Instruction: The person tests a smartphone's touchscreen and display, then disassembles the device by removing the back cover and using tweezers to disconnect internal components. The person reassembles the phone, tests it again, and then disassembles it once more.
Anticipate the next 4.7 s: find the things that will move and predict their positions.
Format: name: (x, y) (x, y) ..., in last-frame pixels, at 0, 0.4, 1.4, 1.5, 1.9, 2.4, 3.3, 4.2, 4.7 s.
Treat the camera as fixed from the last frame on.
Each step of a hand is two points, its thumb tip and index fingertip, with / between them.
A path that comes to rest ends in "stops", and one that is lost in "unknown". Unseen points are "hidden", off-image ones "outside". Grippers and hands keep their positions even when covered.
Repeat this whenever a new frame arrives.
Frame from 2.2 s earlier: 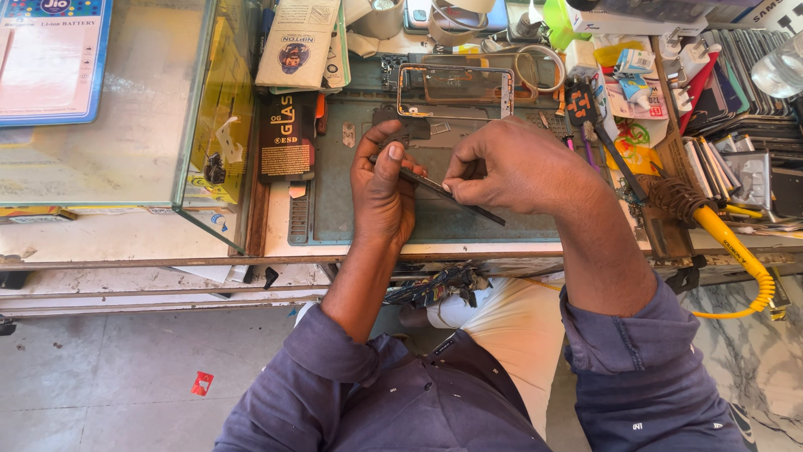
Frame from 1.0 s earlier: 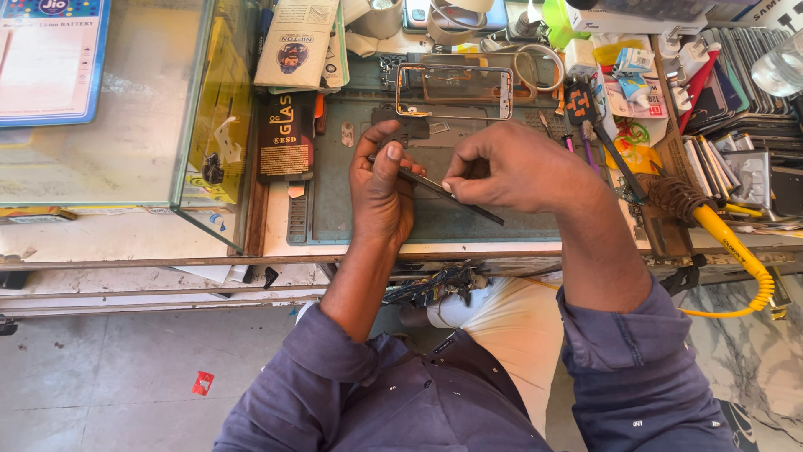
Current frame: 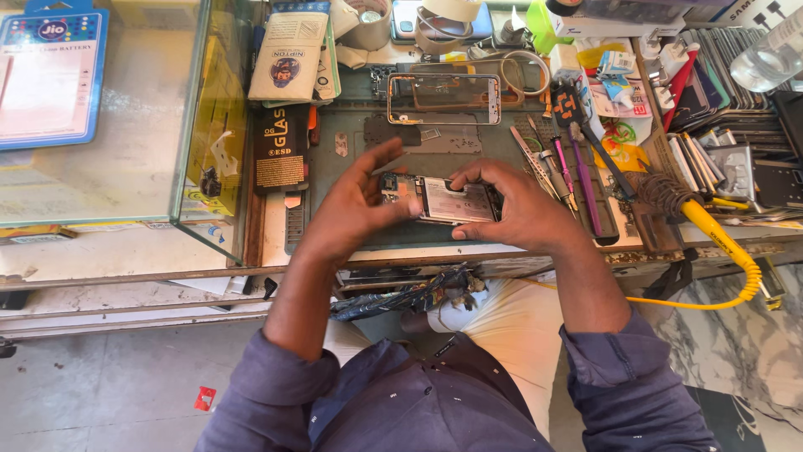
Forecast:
opened black smartphone: (437, 200) (441, 204) (450, 203) stops
metal tweezers: (532, 161) (532, 161) (523, 148) (535, 140) (506, 194) (458, 195) (460, 194) (452, 216) (462, 207)
left hand: (416, 205)/(398, 140) (411, 232)/(405, 162) (398, 238)/(399, 165) (396, 237)/(400, 164) (387, 226)/(401, 167) (393, 228)/(401, 169) stops
right hand: (457, 238)/(457, 187) (456, 239)/(452, 189) (542, 181)/(544, 157) (547, 178)/(552, 150) (492, 227)/(509, 214) (449, 239)/(459, 229) (443, 236)/(457, 228) (435, 253)/(454, 246) (439, 245)/(454, 236)

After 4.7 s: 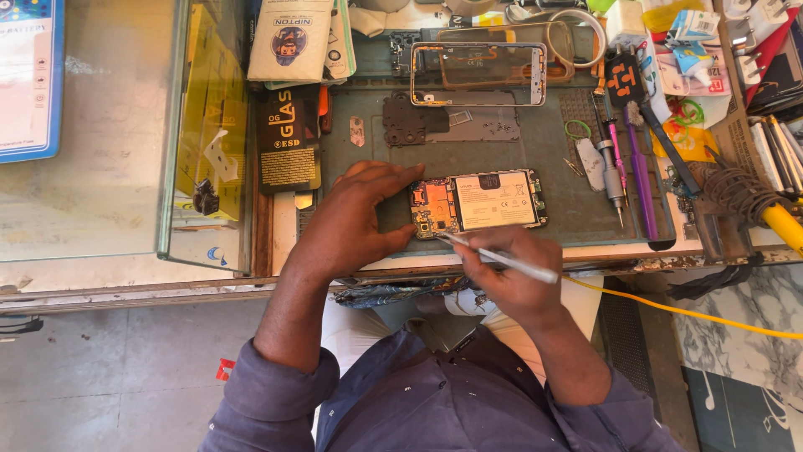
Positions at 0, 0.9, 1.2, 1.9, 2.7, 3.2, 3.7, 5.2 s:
metal tweezers: (499, 257) (483, 282) (472, 286) (475, 288) (515, 210) (517, 200) (621, 148) (573, 163)
right hand: (460, 249)/(478, 241) (449, 261)/(474, 267) (439, 270)/(464, 272) (446, 275)/(463, 270) (486, 246)/(486, 195) (491, 242)/(486, 185) (569, 177)/(600, 118) (680, 152)/(684, 144)

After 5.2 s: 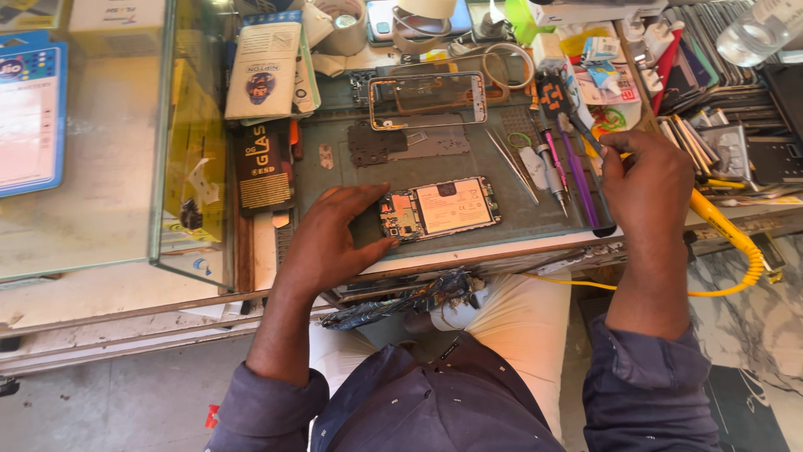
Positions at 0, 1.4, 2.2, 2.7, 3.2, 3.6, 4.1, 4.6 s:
flat metal pry tool: (533, 167) (541, 156) (416, 269) (411, 266) (413, 259) stops
right hand: (606, 151)/(608, 144) (536, 141)/(544, 127) (427, 301)/(428, 295) (422, 296)/(425, 292) (415, 284)/(423, 280) (421, 279)/(423, 271) (418, 275)/(418, 264) (447, 254)/(453, 216)

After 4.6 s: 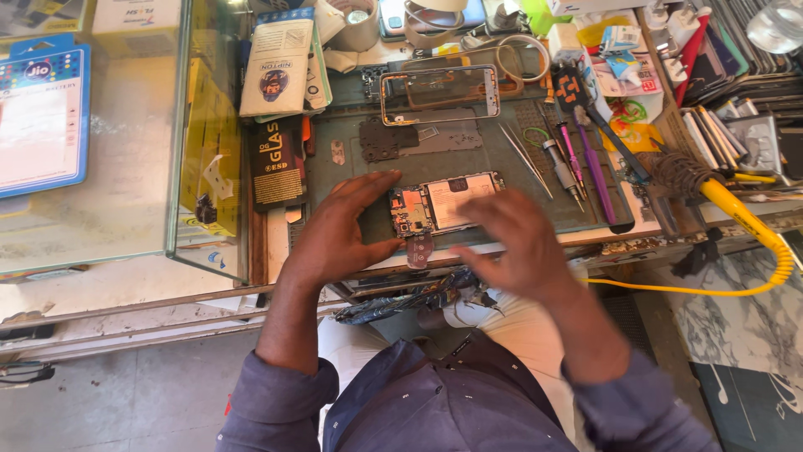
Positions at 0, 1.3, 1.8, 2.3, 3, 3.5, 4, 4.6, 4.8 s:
opened black smartphone: (448, 205) (450, 201) (471, 177) (474, 161) (436, 172) (434, 175) (429, 171) (449, 189) (438, 179)
flat metal pry tool: (419, 250) (415, 207) (460, 128) (479, 108) (419, 134) (414, 118) (413, 116) (441, 132) (428, 126)
left hand: (395, 248)/(395, 172) (398, 223)/(409, 163) (417, 139)/(435, 110) (434, 153)/(404, 101) (445, 189)/(431, 143) (437, 183)/(422, 143) (424, 174)/(436, 156) (453, 193)/(437, 146) (437, 179)/(444, 155)
right hand: (454, 251)/(461, 213) (480, 230)/(440, 180) (507, 189)/(459, 161) (509, 183)/(471, 148) (451, 216)/(453, 163) (464, 237)/(460, 185) (519, 202)/(514, 181) (457, 234)/(463, 157) (465, 233)/(465, 162)

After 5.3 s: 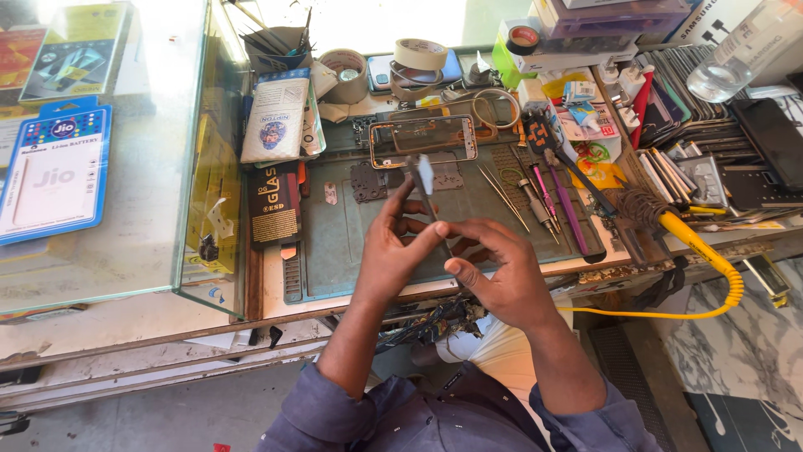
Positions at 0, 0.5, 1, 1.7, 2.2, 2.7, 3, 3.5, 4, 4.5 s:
opened black smartphone: (433, 220) (406, 213) (406, 216) (423, 210) (412, 223) (424, 230) (422, 230) (424, 229) (420, 228) (432, 213)
flat metal pry tool: (425, 175) (385, 165) (391, 160) (402, 159) hidden hidden hidden hidden hidden (421, 183)
left hand: (443, 229)/(412, 178) (411, 223)/(388, 186) (408, 231)/(373, 194) (408, 219)/(395, 200) (418, 234)/(392, 189) (434, 248)/(397, 188) (437, 251)/(396, 189) (431, 257)/(403, 193) (433, 248)/(397, 186) (413, 229)/(386, 189)
right hand: (446, 267)/(446, 228) (428, 278)/(430, 235) (447, 252)/(442, 225) (473, 235)/(468, 212) (447, 269)/(445, 239) (437, 285)/(433, 227) (440, 281)/(434, 229) (435, 285)/(430, 224) (440, 279)/(432, 229) (454, 238)/(449, 208)

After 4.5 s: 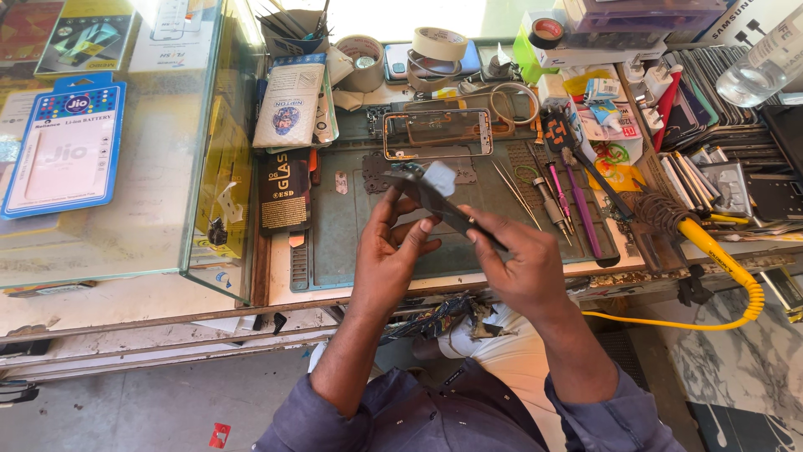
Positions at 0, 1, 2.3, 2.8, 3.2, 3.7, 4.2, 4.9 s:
opened black smartphone: (448, 210) (432, 218) (428, 231) (426, 230) (422, 226) (425, 228) stops
flat metal pry tool: (439, 178) (428, 156) hidden hidden hidden hidden hidden hidden
left hand: (428, 225)/(402, 182) (351, 200)/(364, 178) (366, 216)/(355, 183) (366, 214)/(352, 181) (367, 214)/(351, 178) (365, 216)/(350, 178) (372, 231)/(362, 191) (371, 231)/(365, 195)
right hand: (470, 236)/(466, 205) (465, 225)/(453, 211) (456, 223)/(442, 219) (438, 242)/(438, 212) (435, 268)/(444, 199) (447, 257)/(460, 192) (491, 226)/(490, 200) (461, 274)/(462, 212)

